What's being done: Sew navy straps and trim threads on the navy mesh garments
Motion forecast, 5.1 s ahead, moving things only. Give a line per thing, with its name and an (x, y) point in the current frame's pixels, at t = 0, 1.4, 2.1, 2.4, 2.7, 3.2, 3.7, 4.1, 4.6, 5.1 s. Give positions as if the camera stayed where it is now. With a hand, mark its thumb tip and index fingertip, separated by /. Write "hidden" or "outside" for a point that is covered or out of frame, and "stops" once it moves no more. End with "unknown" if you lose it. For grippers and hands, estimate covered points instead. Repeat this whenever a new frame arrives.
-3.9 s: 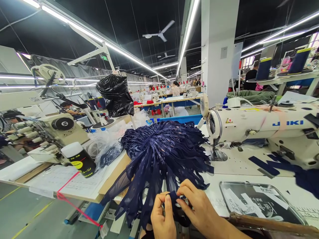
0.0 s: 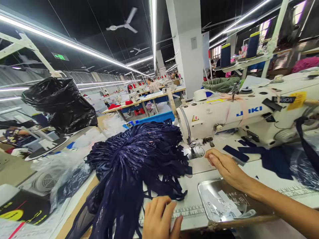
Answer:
navy mesh garment with straps: (167, 189) (146, 204) (147, 203) (148, 203) (149, 203) (148, 204) (148, 206) stops
right hand: (210, 157)/(207, 162) (161, 214)/(149, 201) (167, 213)/(153, 198) (164, 213)/(153, 199) (163, 214)/(153, 199) (162, 213)/(152, 200) (163, 213)/(153, 205) (163, 214)/(151, 211) (167, 220)/(151, 206) (168, 219)/(152, 205)

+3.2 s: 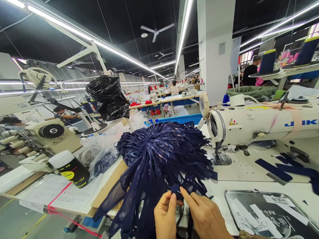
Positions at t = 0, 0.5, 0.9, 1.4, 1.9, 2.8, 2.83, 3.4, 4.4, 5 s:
navy mesh garment with straps: (175, 191) (175, 193) (174, 194) (174, 194) (174, 194) (174, 197) (174, 197) (175, 197) (175, 198) (175, 195)
left hand: (176, 195)/(175, 194) (176, 194)/(177, 198) (175, 195)/(176, 199) (172, 195)/(175, 198) (174, 195)/(175, 197) (178, 196)/(179, 202) (178, 196)/(179, 202) (176, 196)/(178, 203) stops
right hand: (193, 202)/(181, 189) (194, 202)/(182, 193) (193, 203)/(180, 197) (194, 211)/(178, 194) (194, 211)/(178, 193) (190, 210)/(175, 195) (189, 210)/(175, 195) (192, 208)/(178, 192) (196, 212)/(179, 200) (186, 207)/(176, 201)

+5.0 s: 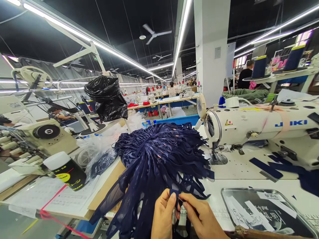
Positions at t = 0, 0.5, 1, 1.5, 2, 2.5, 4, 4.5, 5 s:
thin metal thread pick: hidden hidden (178, 193) hidden hidden hidden (184, 194) hidden hidden
left hand: (178, 193)/(177, 204) (177, 193)/(177, 202) (182, 195)/(184, 200) (165, 191)/(168, 200) (179, 197)/(181, 201) (179, 197)/(180, 199) (184, 203)/(190, 208) (197, 212)/(195, 226) (169, 198)/(174, 202)
right hand: (185, 205)/(175, 200) (187, 204)/(176, 199) (182, 197)/(174, 195) (234, 180)/(221, 170) (193, 203)/(181, 189) (193, 202)/(181, 190) (187, 198)/(180, 199) unknown

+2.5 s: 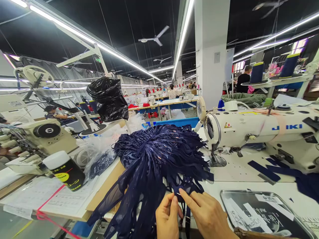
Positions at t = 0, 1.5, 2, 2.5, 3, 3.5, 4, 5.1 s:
thin metal thread pick: hidden (184, 194) hidden hidden hidden (175, 199) hidden hidden
left hand: (179, 197)/(180, 199) (184, 203)/(189, 209) (197, 212)/(194, 226) (169, 198)/(173, 202) (170, 200)/(173, 199) (170, 200)/(172, 199) (171, 201)/(172, 201) (171, 203)/(172, 204)
right hand: (192, 202)/(181, 190) (187, 198)/(179, 200) unknown

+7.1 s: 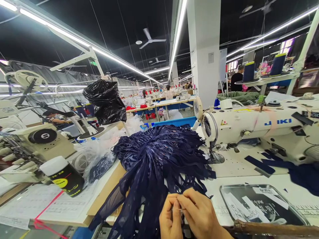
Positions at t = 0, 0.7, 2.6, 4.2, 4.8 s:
navy mesh garment with straps: (175, 194) (179, 202) (173, 196) (182, 203) (178, 203)
thin metal thread pick: (181, 210) hidden hidden hidden (215, 200)
left hand: (177, 203)/(183, 205) (176, 202)/(179, 215) (173, 198)/(173, 196) (180, 210)/(171, 199) (174, 206)/(167, 198)
right hand: (185, 204)/(177, 200) (190, 211)/(183, 216) (188, 209)/(185, 209) (189, 205)/(185, 204) (196, 200)/(198, 212)

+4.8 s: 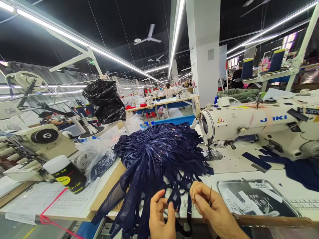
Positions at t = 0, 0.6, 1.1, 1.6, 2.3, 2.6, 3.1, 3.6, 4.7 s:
navy mesh garment with straps: (174, 198) (179, 185) (179, 185) (189, 178) (174, 186) (174, 187) (175, 187) (174, 188) (177, 188)
right hand: (192, 194)/(193, 206) (220, 186)/(220, 192) (217, 226)/(216, 231) (212, 202)/(198, 188) (189, 197)/(176, 184) (189, 200)/(176, 185) (190, 200)/(177, 185) (189, 197)/(176, 188) (183, 191)/(174, 182)

